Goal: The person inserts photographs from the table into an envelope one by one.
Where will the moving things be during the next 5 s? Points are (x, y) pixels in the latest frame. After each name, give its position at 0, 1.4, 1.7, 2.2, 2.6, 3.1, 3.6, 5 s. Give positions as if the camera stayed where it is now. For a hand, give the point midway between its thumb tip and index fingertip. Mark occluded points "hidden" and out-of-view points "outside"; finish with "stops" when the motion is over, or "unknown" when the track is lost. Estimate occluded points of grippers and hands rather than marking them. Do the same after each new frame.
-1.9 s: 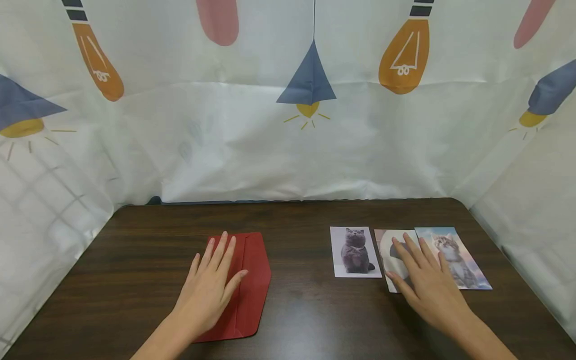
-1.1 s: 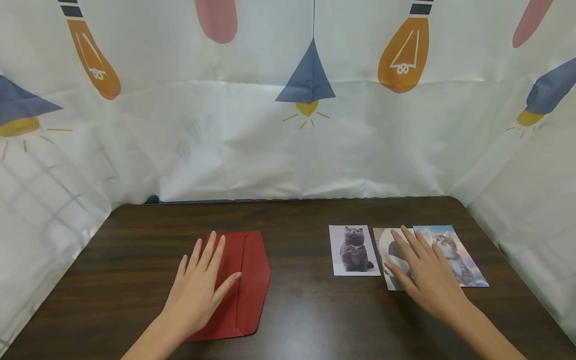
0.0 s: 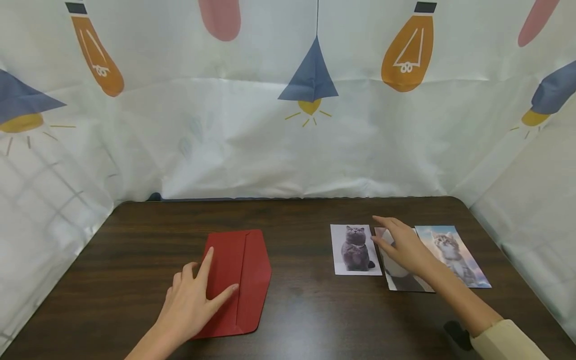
red envelope: (231, 281) (235, 282) (236, 282) (236, 283) (239, 283) (238, 281) (237, 271) (240, 255)
left hand: (214, 269) (223, 284) (220, 286) (216, 286) (215, 283) (215, 282) (216, 278) (221, 268)
right hand: (366, 229) (359, 230) (358, 232) (359, 233) (359, 232) (357, 229) (355, 221) (357, 217)

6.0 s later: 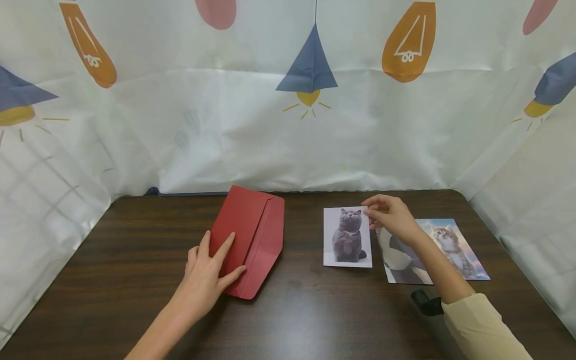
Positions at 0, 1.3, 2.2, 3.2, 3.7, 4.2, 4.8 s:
red envelope: (247, 241) (254, 233) (262, 227) (273, 222) (279, 221) (283, 219) (286, 219)
gray cat photograph: (347, 236) (343, 236) (337, 236) (333, 234) (332, 233) stops
left hand: (228, 254) (239, 247) (248, 240) (259, 235) (264, 234) (269, 233) (272, 233)
right hand: (357, 211) (355, 209) (351, 208) (348, 206) stops

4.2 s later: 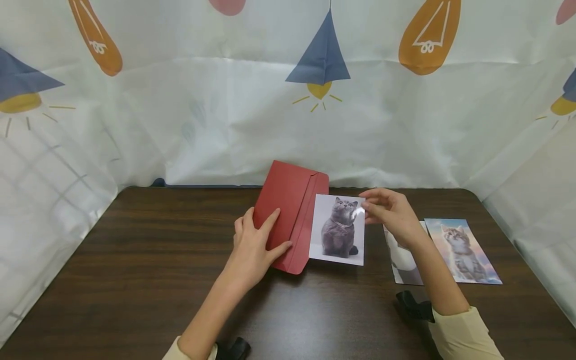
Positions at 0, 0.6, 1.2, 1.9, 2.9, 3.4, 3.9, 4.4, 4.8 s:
red envelope: (290, 216) (292, 215) (292, 216) (295, 218) (295, 216) (298, 217) (301, 218) (305, 219) (307, 220)
gray cat photograph: (337, 229) (337, 228) (330, 230) (325, 232) (318, 236) (315, 236) (314, 237) stops
left hand: (275, 230) (278, 230) (278, 231) (280, 233) (280, 233) (283, 234) (287, 235) (290, 236) unknown
right hand: (355, 202) (354, 201) (349, 204) (346, 206) (339, 210) (337, 212) (334, 212) (331, 214) (329, 214)

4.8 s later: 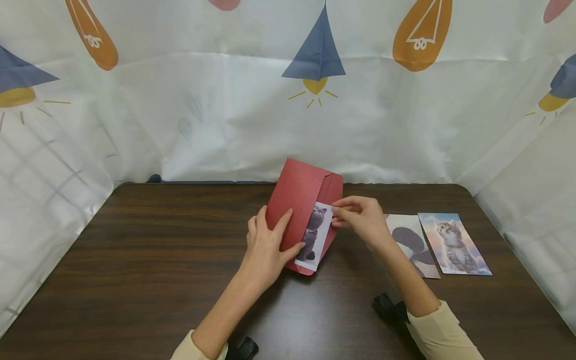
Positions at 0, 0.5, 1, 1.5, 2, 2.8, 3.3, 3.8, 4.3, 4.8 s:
right hand: (325, 209) (322, 209) (320, 210) (318, 211) (318, 212) (317, 212) (326, 205) (339, 197) (352, 192) (363, 190)

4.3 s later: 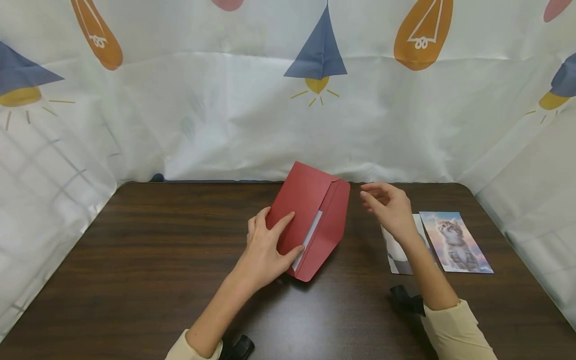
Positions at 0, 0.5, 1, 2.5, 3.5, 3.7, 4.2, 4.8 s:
right hand: (354, 191) (365, 189) (374, 189) (395, 191) (403, 196) (405, 197) (408, 202) (410, 207)

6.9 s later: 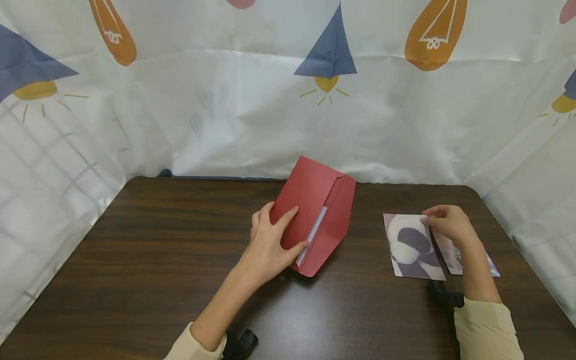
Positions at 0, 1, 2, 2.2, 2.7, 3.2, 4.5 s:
panda photograph: (412, 245) (406, 242) (400, 238) (397, 236) (392, 233) (389, 232) (378, 227)
right hand: (419, 219) (419, 213) (416, 209) (416, 208) (414, 207) (411, 205) (403, 199)

